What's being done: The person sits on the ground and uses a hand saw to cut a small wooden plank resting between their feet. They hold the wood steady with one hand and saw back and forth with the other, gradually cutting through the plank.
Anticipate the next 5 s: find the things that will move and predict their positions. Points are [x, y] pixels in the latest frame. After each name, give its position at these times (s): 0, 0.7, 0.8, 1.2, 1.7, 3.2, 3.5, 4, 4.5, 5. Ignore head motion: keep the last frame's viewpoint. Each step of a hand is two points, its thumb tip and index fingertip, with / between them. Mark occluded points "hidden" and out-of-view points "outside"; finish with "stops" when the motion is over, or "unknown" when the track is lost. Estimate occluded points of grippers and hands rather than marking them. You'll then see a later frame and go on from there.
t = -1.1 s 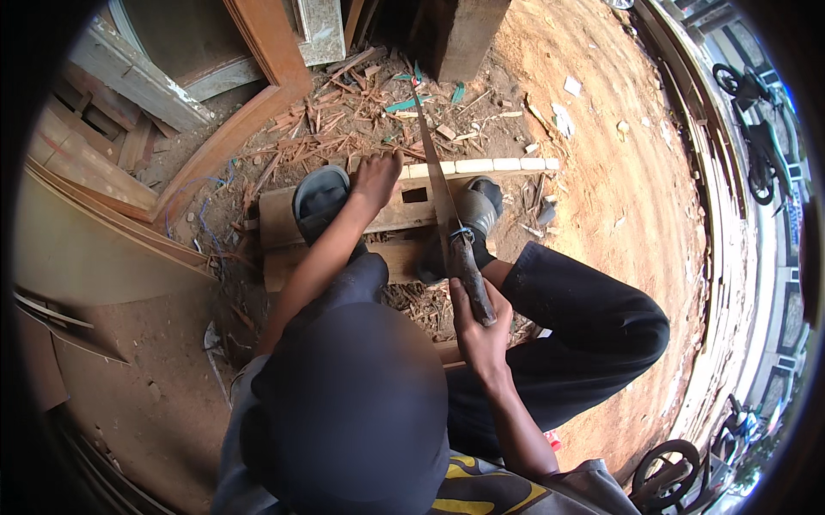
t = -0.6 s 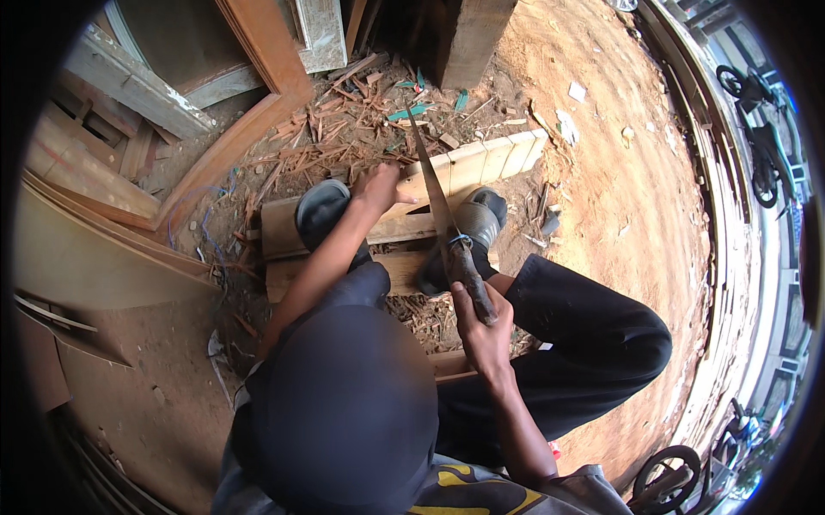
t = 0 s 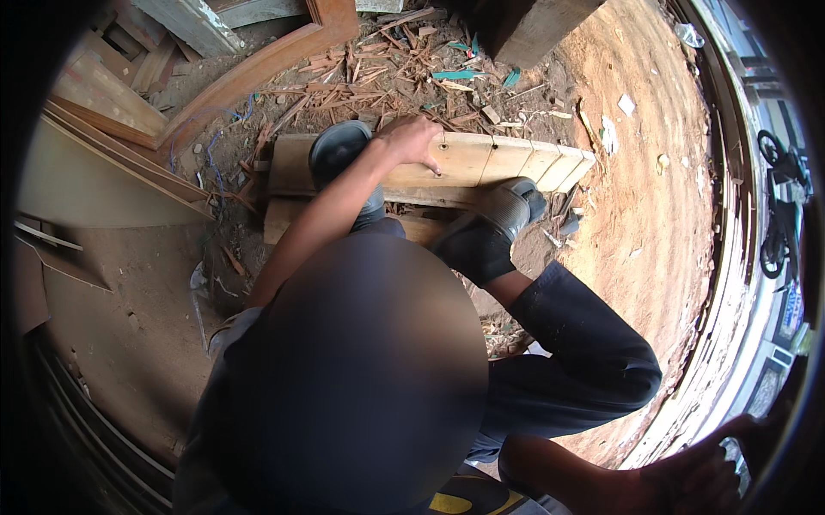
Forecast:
hand saw: hidden hidden [750, 400] [534, 203] [514, 212] [467, 214] [471, 210] [471, 219] [486, 258] [475, 262]
left hand: [438, 174]/[435, 136] [439, 175]/[433, 140] [440, 175]/[435, 137] [457, 147]/[426, 132] [447, 140]/[420, 129] [441, 168]/[426, 136] [441, 168]/[427, 135] [441, 169]/[428, 135] [428, 155]/[440, 138] [425, 160]/[439, 136]
right hand: [690, 387]/[654, 402] [701, 427]/[667, 436] [695, 417]/[662, 428] [529, 261]/[517, 277] [510, 261]/[500, 275] [466, 278]/[461, 293] [473, 276]/[466, 290] [471, 281]/[464, 295] [491, 329]/[485, 341] [480, 343]/[477, 357]

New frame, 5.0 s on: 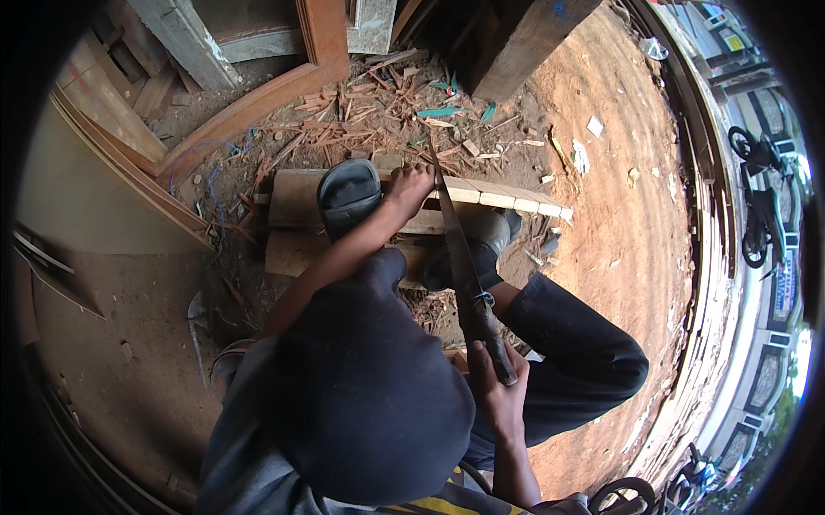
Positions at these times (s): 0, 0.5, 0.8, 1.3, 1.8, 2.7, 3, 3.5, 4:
hand saw: [465, 274] [485, 258] [476, 243] [460, 232] [467, 237] [460, 241] [459, 238] [451, 225] [464, 258]
left hand: [411, 192]/[423, 170] [414, 190]/[417, 190] [426, 199]/[412, 180] [424, 208]/[411, 179] [426, 200]/[419, 176] [426, 200]/[413, 174] [427, 199]/[412, 175] [423, 197]/[410, 173] [431, 212]/[418, 179]
right hand: [477, 346]/[476, 360] [492, 331]/[487, 348] [485, 313]/[480, 329] [472, 288]/[468, 304] [475, 294]/[470, 310] [469, 300]/[467, 319] [470, 299]/[467, 317] [459, 286]/[455, 298] [474, 318]/[469, 334]

